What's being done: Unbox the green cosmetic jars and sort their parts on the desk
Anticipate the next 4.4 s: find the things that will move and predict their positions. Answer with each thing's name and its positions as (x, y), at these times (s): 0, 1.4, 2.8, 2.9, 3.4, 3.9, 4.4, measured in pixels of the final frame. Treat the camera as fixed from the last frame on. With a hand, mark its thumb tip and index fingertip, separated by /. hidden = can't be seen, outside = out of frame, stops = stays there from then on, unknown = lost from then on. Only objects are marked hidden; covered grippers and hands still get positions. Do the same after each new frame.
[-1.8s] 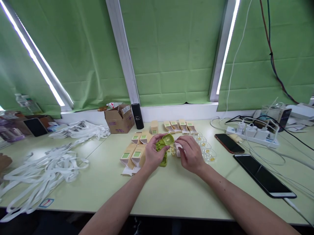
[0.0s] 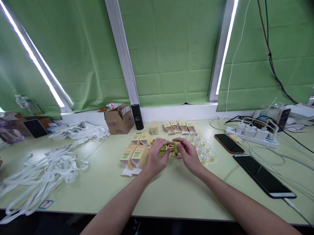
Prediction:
green cosmetic jar: (171, 148) (170, 145) (169, 151) (169, 151) (171, 149) (170, 147) (161, 138)
left hand: (172, 148)/(173, 146) (172, 149)/(171, 139) (177, 154)/(175, 144) (177, 154)/(175, 144) (176, 152)/(174, 143) (173, 150)/(171, 141) (164, 142)/(160, 133)
right hand: (177, 144)/(173, 142) (174, 149)/(174, 140) (177, 148)/(174, 150) (178, 148)/(174, 150) (179, 148)/(174, 150) (179, 148)/(174, 151) (175, 151)/(171, 154)

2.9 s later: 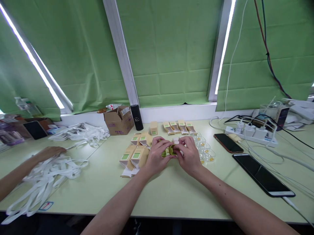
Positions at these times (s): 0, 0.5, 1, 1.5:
green cosmetic jar: (169, 151) (170, 149) (169, 147) (160, 139)
left hand: (176, 154)/(174, 145) (175, 152)/(173, 143) (173, 150)/(171, 141) (164, 142)/(160, 134)

